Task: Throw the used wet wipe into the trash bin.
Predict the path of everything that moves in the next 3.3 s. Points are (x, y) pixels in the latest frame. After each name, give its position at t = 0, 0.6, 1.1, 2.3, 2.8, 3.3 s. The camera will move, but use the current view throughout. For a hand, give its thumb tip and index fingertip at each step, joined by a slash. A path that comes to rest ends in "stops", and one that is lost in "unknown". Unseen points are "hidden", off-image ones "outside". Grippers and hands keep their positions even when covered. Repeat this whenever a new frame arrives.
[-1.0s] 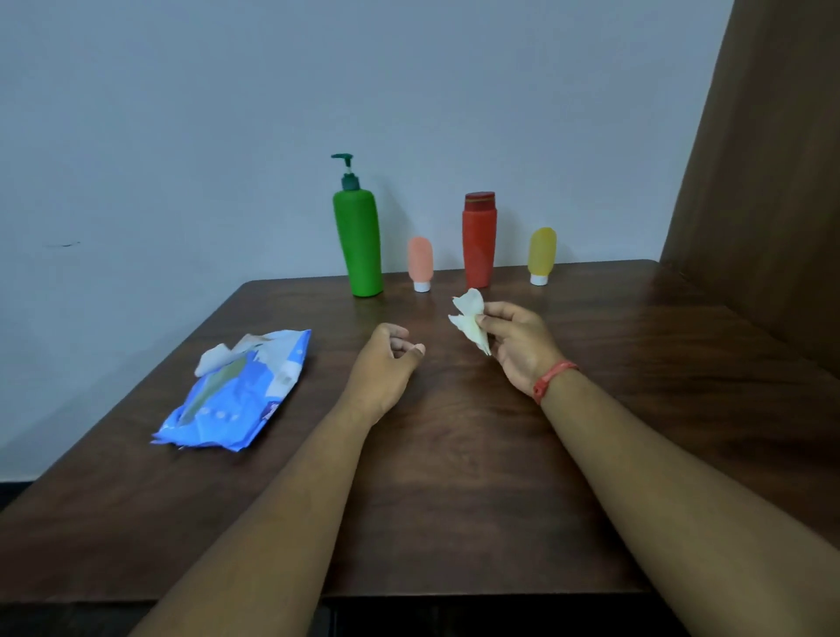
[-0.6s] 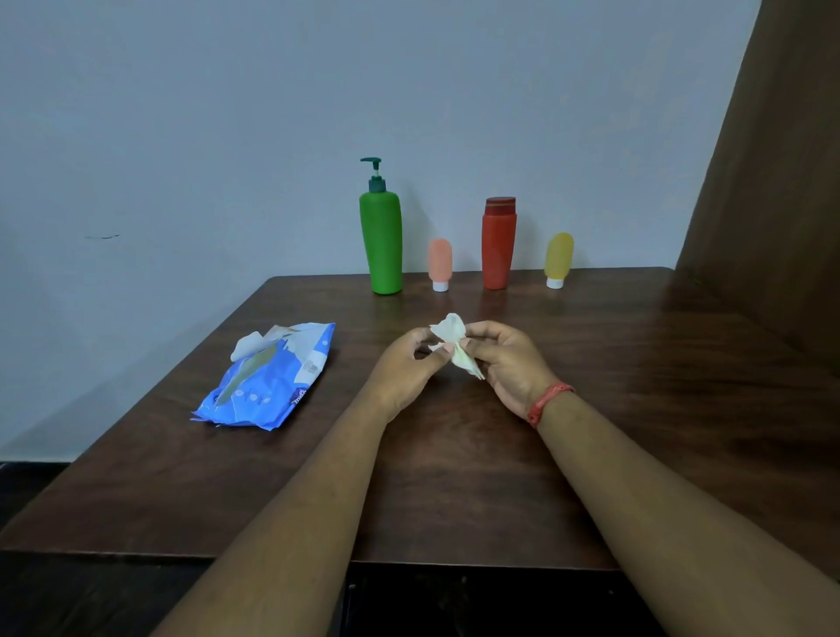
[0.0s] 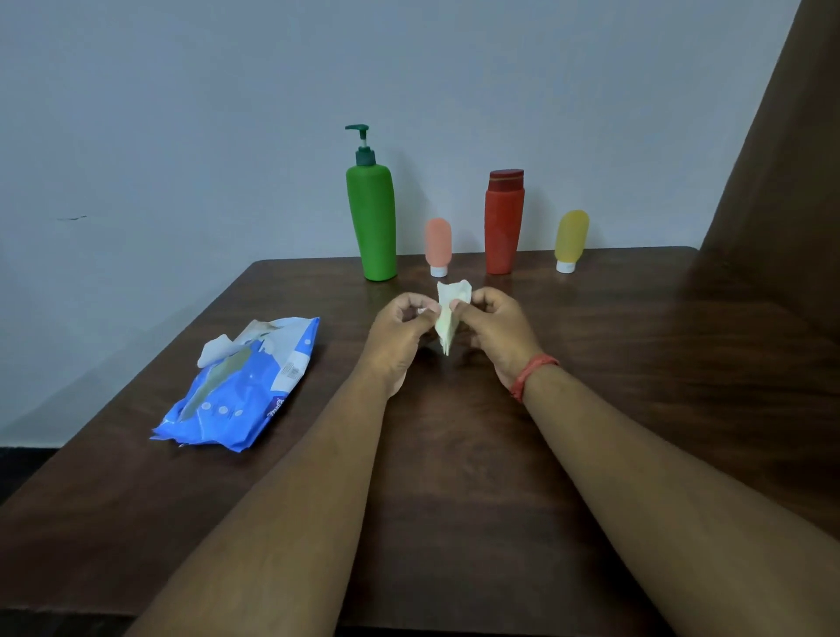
crumpled white wet wipe: (450, 311) (455, 279) (406, 292) (34, 309) (51, 337) (87, 383)
left hand: (438, 316)/(440, 314) (439, 275)/(443, 272) (386, 280)/(391, 279) (11, 319)/(18, 305) (23, 345)/(45, 336) (62, 385)/(75, 370)
right hand: (450, 302)/(458, 318) (466, 280)/(457, 260) (422, 286)/(430, 279) (47, 295)/(41, 298) (73, 327)/(71, 331) (100, 384)/(105, 384)

